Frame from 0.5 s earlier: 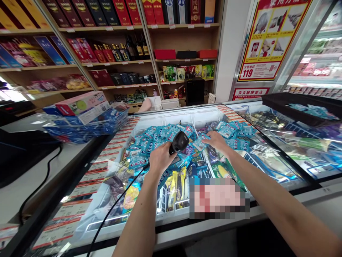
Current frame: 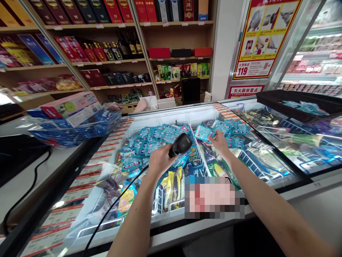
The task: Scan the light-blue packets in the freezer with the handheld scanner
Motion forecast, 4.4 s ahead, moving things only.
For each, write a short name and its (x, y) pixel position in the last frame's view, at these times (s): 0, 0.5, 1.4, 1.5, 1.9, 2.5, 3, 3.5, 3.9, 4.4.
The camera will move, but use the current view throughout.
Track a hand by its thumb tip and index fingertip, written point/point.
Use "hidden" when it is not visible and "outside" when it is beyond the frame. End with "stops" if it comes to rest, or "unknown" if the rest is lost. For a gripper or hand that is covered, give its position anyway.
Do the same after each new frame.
black handheld barcode scanner: (181, 145) (184, 146) (186, 147) (186, 147) (184, 145) (176, 144) (164, 140) (160, 140) (162, 141) (168, 144)
light-blue packet: (204, 133) (205, 133) (205, 133) (205, 133) (206, 132) (212, 135) (221, 129) hidden hidden hidden
light-blue packet: hidden hidden hidden hidden hidden hidden hidden (174, 141) (176, 143) (188, 141)
left hand: (176, 155)/(174, 150) (180, 155)/(177, 151) (180, 156)/(179, 151) (180, 156)/(179, 151) (178, 155)/(177, 150) (173, 153)/(170, 147) (162, 149)/(158, 146) (159, 150)/(153, 146) (160, 151)/(155, 146) (165, 154)/(162, 148)
right hand: (209, 137)/(210, 133) (210, 135)/(211, 131) (210, 136)/(212, 131) (210, 136)/(212, 131) (213, 135)/(216, 126) (210, 140)/(210, 136) (218, 135)/(216, 132) (187, 148)/(182, 140) (184, 152)/(180, 146) (189, 141)/(187, 134)

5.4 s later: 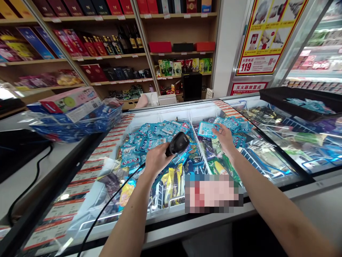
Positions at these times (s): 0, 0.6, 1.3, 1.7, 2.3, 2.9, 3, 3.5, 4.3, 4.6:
black handheld barcode scanner: (178, 144) (180, 145) (181, 145) (182, 146) (179, 144) (172, 142) (172, 143) (158, 138) (143, 141) (148, 143)
light-blue packet: (207, 130) (205, 130) (203, 132) (202, 132) (206, 131) (213, 131) (215, 130) (220, 124) hidden hidden
left hand: (174, 153)/(172, 147) (175, 154)/(174, 148) (175, 155)/(174, 149) (176, 155)/(175, 148) (174, 153)/(172, 147) (169, 151)/(166, 146) (169, 152)/(165, 146) (155, 147)/(151, 144) (141, 150)/(138, 146) (144, 152)/(142, 146)
right hand: (214, 129)/(215, 124) (210, 132)/(212, 130) (207, 134)/(210, 131) (207, 134)/(209, 131) (212, 132)/(213, 127) (212, 137)/(210, 133) (215, 136)/(212, 132) (221, 133)/(216, 127) (158, 126)/(158, 121) (162, 132)/(165, 128)

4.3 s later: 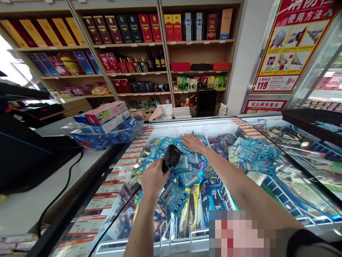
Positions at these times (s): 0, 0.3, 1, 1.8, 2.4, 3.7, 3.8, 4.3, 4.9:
black handheld barcode scanner: (170, 158) (175, 159) (192, 158) (200, 161) (206, 166) (207, 165) (205, 164) (199, 161) (198, 160)
light-blue packet: hidden (189, 154) (215, 163) (232, 155) (229, 154) (234, 151) (240, 149) (249, 149) (251, 146)
left hand: (168, 167)/(165, 162) (171, 169)/(168, 162) (188, 168)/(184, 161) (196, 170)/(193, 163) (201, 175)/(199, 167) (200, 175)/(200, 166) (199, 174)/(199, 165) (195, 171)/(192, 163) (194, 171)/(191, 163)
right hand: (183, 142)/(182, 136) (187, 149)/(188, 144) (220, 161)/(219, 150) (235, 157)/(236, 151) (236, 155)/(233, 151) (241, 152)/(239, 148) (247, 151)/(247, 145) (249, 154)/(248, 151) (250, 153)/(246, 149)

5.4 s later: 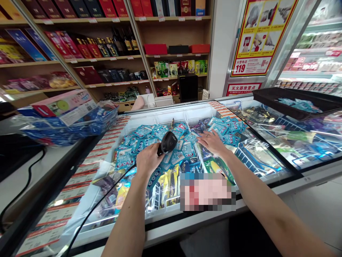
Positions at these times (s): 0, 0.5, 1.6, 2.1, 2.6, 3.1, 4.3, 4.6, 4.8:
black handheld barcode scanner: (167, 143) (169, 143) (175, 145) (176, 146) (176, 147) (176, 147) (167, 142) stops
light-blue packet: (192, 137) (197, 136) (200, 136) (199, 134) (198, 135) (199, 135) (215, 130) (215, 124) hidden
left hand: (163, 153)/(161, 146) (164, 153)/(162, 146) (170, 155)/(168, 148) (170, 156)/(169, 149) (169, 156)/(170, 149) (170, 157)/(170, 150) (164, 152)/(161, 146) stops
right hand: (200, 141)/(198, 139) (197, 142)/(204, 133) (208, 133)/(201, 130) (202, 136)/(199, 128) (202, 136)/(199, 128) (202, 136)/(199, 128) (212, 135)/(213, 129) (210, 132)/(210, 127) (193, 147)/(192, 137)

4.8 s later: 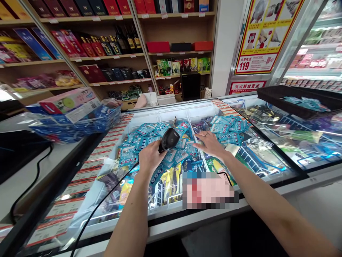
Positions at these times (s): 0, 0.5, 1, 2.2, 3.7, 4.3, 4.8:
black handheld barcode scanner: (169, 140) (170, 140) (171, 141) (178, 145) (169, 140) (166, 139) (165, 138)
light-blue packet: (191, 148) (193, 146) (199, 136) (199, 133) (221, 124) (219, 122) hidden
left hand: (166, 149)/(163, 143) (167, 150)/(164, 142) (167, 150)/(165, 144) (173, 153)/(171, 148) (166, 149)/(163, 143) (164, 148)/(159, 143) (163, 148)/(159, 142)
right hand: (195, 145)/(195, 136) (198, 145)/(199, 139) (202, 140)/(204, 132) (206, 135)/(206, 129) (225, 127)/(228, 121) (216, 132)/(217, 129) (202, 141)/(196, 136)

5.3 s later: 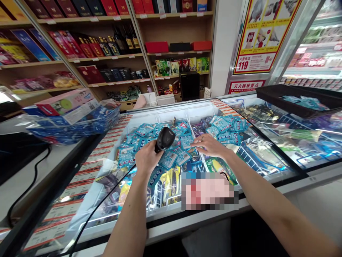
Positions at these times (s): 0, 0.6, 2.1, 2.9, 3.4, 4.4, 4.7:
black handheld barcode scanner: (165, 139) (167, 140) (176, 144) (174, 143) (166, 140) stops
light-blue packet: (186, 143) (191, 142) (199, 132) (203, 129) (221, 125) stops
left hand: (163, 149)/(158, 143) (165, 150)/(161, 144) (171, 154)/(169, 148) (170, 153)/(168, 147) (163, 149)/(160, 144) stops
right hand: (198, 149)/(191, 147) (198, 141)/(196, 139) (205, 133)/(207, 129) (209, 130)/(212, 125) (229, 126)/(230, 122) (221, 128)/(221, 123) (199, 141)/(193, 135)

